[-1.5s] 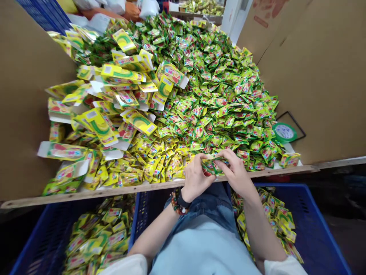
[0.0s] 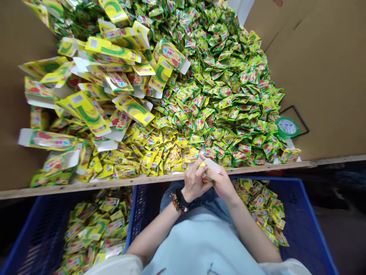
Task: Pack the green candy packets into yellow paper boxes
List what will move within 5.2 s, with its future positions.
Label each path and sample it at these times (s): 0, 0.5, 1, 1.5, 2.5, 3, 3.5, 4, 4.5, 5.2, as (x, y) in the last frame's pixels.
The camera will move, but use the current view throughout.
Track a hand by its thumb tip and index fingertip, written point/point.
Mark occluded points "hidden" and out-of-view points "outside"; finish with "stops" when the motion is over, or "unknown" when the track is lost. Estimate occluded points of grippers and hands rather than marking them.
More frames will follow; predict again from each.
yellow paper box: hidden hidden hidden hidden (120, 121) (190, 146) (199, 162) (203, 169) (199, 171) (198, 167)
bunch of green candy packets: hidden hidden hidden hidden (209, 156) (218, 158) (212, 158) (210, 164) hidden hidden
left hand: (212, 178)/(208, 166) (205, 173)/(202, 158) (207, 174)/(203, 158) (180, 151)/(184, 149) (138, 119)/(130, 123) (186, 157)/(182, 139) (201, 168)/(198, 152) (205, 173)/(203, 158) (205, 173)/(201, 159) (204, 168)/(197, 156)
right hand: (206, 167)/(202, 153) (201, 171)/(197, 157) (199, 174)/(193, 160) (229, 171)/(225, 163) (209, 152)/(206, 146) (224, 150)/(221, 150) (214, 149)/(206, 152) (216, 153)/(207, 156) (203, 164)/(190, 152) (203, 168)/(198, 155)

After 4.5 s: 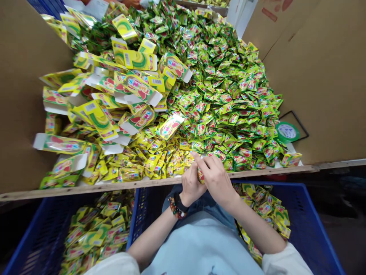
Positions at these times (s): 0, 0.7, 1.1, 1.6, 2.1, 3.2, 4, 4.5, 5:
yellow paper box: (171, 126) (171, 126) (171, 126) (171, 126) (171, 126) (171, 126) (199, 160) (206, 173) (202, 172)
bunch of green candy packets: hidden hidden hidden hidden (209, 159) (200, 157) (211, 154) (211, 163) hidden
left hand: (207, 176)/(203, 163) (206, 171)/(199, 159) (207, 175)/(199, 160) (203, 174)/(198, 160) (185, 151)/(187, 150) (204, 159)/(202, 154) (196, 163)/(197, 146) (207, 177)/(205, 159) (205, 173)/(201, 159)
right hand: (205, 166)/(192, 155) (205, 170)/(200, 158) (197, 178)/(194, 164) (195, 178)/(192, 162) (212, 159)/(209, 157) (202, 160)/(202, 148) (217, 151)/(214, 148) (217, 159)/(208, 152) (202, 173)/(194, 170)

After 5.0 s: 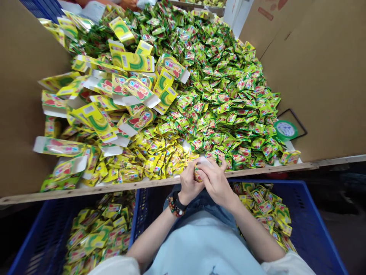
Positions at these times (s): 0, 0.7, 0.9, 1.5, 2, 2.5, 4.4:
bunch of green candy packets: hidden hidden hidden (199, 145) (190, 159) (201, 161) hidden
left hand: (204, 172)/(200, 158) (205, 173)/(200, 159) (204, 172)/(200, 158) (172, 161)/(177, 152) (185, 151)/(187, 153) (181, 138)/(187, 134) unknown
right hand: (201, 172)/(193, 170) (201, 167)/(196, 160) (196, 171)/(191, 160) (206, 153)/(196, 146) (193, 156)/(195, 158) (203, 161)/(204, 157) (205, 168)/(206, 151)

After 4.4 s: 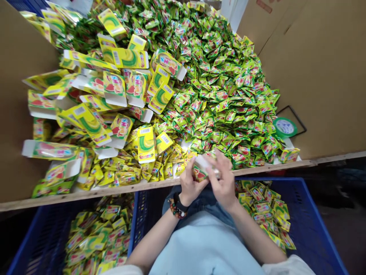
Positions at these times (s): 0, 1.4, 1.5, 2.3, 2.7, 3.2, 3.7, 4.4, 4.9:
yellow paper box: (146, 144) (146, 144) (146, 144) (146, 144) (144, 142) (199, 169) (203, 165) (201, 170) (204, 176)
bunch of green candy packets: hidden hidden (217, 158) (202, 169) (212, 163) (214, 167) (221, 161) hidden hidden
right hand: (204, 169)/(205, 152) (237, 173)/(235, 167) (218, 160)/(218, 156) (202, 167)/(201, 161) (215, 163)/(212, 159) (212, 178)/(196, 175) (223, 163)/(220, 160) (203, 172)/(196, 169) (202, 176)/(198, 163)

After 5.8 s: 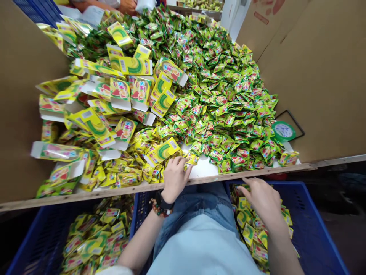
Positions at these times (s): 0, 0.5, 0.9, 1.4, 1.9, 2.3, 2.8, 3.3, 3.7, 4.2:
yellow paper box: (162, 152) (162, 152) (162, 152) (165, 151) (181, 166) (188, 161) (204, 176) stops
bunch of green candy packets: hidden (208, 150) (199, 163) (209, 165) (212, 166) (214, 168) (210, 170) hidden hidden hidden
left hand: (193, 166)/(189, 161) (189, 159)/(189, 160) (200, 164)/(198, 163) (181, 162)/(173, 152) (185, 173)/(179, 159) (196, 168)/(188, 155) (203, 180)/(203, 165) (206, 180)/(198, 165) (204, 184)/(199, 165) (204, 184)/(201, 165)
right hand: (236, 180)/(234, 177) (207, 152)/(204, 150) (204, 164)/(205, 162) (211, 166)/(211, 163) (197, 172)/(188, 174) (217, 173)/(211, 171) (213, 168)/(201, 165) (203, 169)/(198, 161) (205, 171)/(199, 161) (210, 172)/(199, 166)

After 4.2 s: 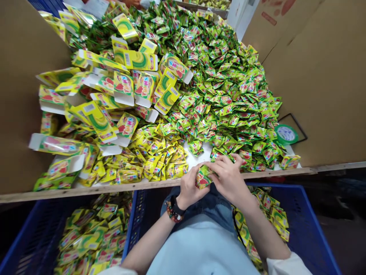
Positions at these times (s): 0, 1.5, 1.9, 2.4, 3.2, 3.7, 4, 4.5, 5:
yellow paper box: (204, 176) (203, 182) (202, 177) (200, 176) (199, 173) (210, 185) (212, 186) (287, 210) (287, 210)
bunch of green candy packets: (196, 147) (196, 147) (196, 147) (196, 147) (196, 147) (196, 147) (196, 147) (194, 148) (202, 151)
left hand: (206, 184)/(203, 165) (208, 183)/(204, 171) (208, 179)/(201, 165) (207, 183)/(199, 168) (204, 179)/(201, 165) (214, 187)/(207, 194) (218, 191)/(214, 193) (177, 158)/(177, 158) (179, 151)/(180, 150)
right hand: (212, 172)/(201, 166) (209, 178)/(197, 172) (206, 173)/(204, 160) (200, 177)/(195, 164) (200, 181)/(195, 165) (210, 179)/(209, 167) (220, 185)/(217, 179) (201, 158)/(191, 147) (199, 152)/(206, 150)

